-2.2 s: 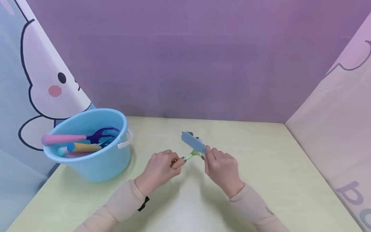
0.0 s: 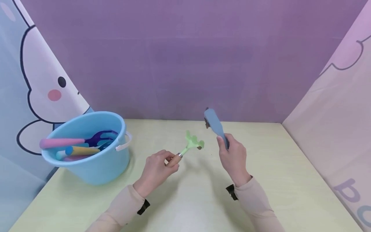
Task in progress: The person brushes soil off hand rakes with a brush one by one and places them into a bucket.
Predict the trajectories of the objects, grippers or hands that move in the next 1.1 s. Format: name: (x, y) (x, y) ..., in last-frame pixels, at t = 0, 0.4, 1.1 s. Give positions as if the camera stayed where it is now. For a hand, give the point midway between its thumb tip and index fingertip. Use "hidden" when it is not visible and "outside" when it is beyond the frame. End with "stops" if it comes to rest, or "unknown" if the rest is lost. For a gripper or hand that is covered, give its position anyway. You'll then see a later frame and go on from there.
blue scrub brush: hidden (214, 149) (206, 153)

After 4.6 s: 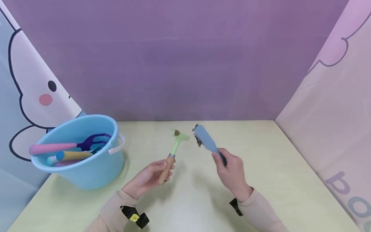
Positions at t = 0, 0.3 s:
blue scrub brush: (211, 146) (204, 141)
right hand: (212, 155) (206, 150)

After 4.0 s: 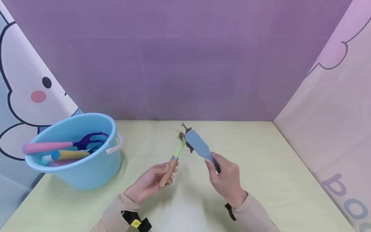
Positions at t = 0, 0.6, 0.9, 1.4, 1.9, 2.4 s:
blue scrub brush: (204, 151) (196, 148) (197, 150) (201, 153) (205, 148) (197, 147)
right hand: (206, 160) (199, 157) (200, 158) (204, 162) (206, 156) (199, 158)

